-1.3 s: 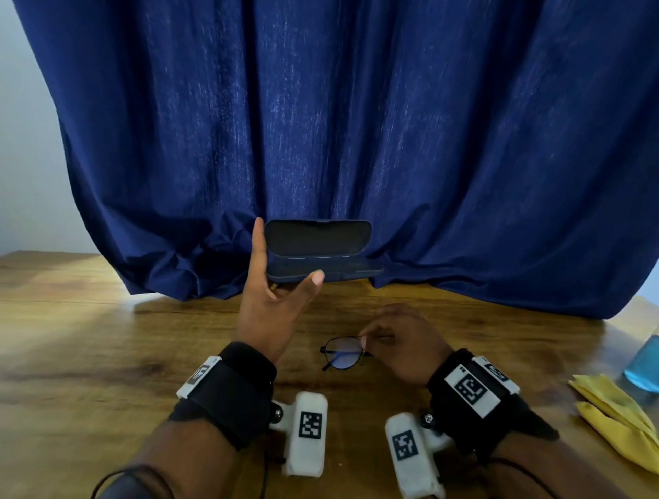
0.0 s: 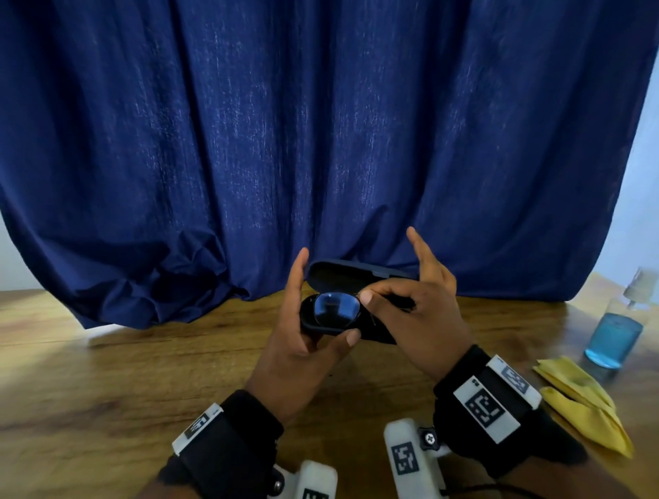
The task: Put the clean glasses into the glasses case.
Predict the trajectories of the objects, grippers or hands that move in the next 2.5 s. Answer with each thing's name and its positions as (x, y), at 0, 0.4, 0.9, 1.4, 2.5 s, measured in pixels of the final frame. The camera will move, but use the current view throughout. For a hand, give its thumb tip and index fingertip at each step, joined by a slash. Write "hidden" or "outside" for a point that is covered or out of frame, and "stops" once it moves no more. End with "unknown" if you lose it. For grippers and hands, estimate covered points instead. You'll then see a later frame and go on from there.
dark blue glasses case: (358, 300) (349, 290) (332, 273) (336, 292) (445, 313)
thin black-framed eyeglasses: (358, 308) (354, 303) (335, 283) hidden hidden
left hand: (360, 333)/(304, 248) (345, 326)/(284, 251) (322, 317)/(263, 250) (319, 308)/(300, 275) (346, 333)/(339, 299)
right hand: (360, 299)/(358, 304) (388, 263)/(372, 264) (402, 265)/(389, 258) (368, 303)/(365, 267) (474, 332)/(453, 299)

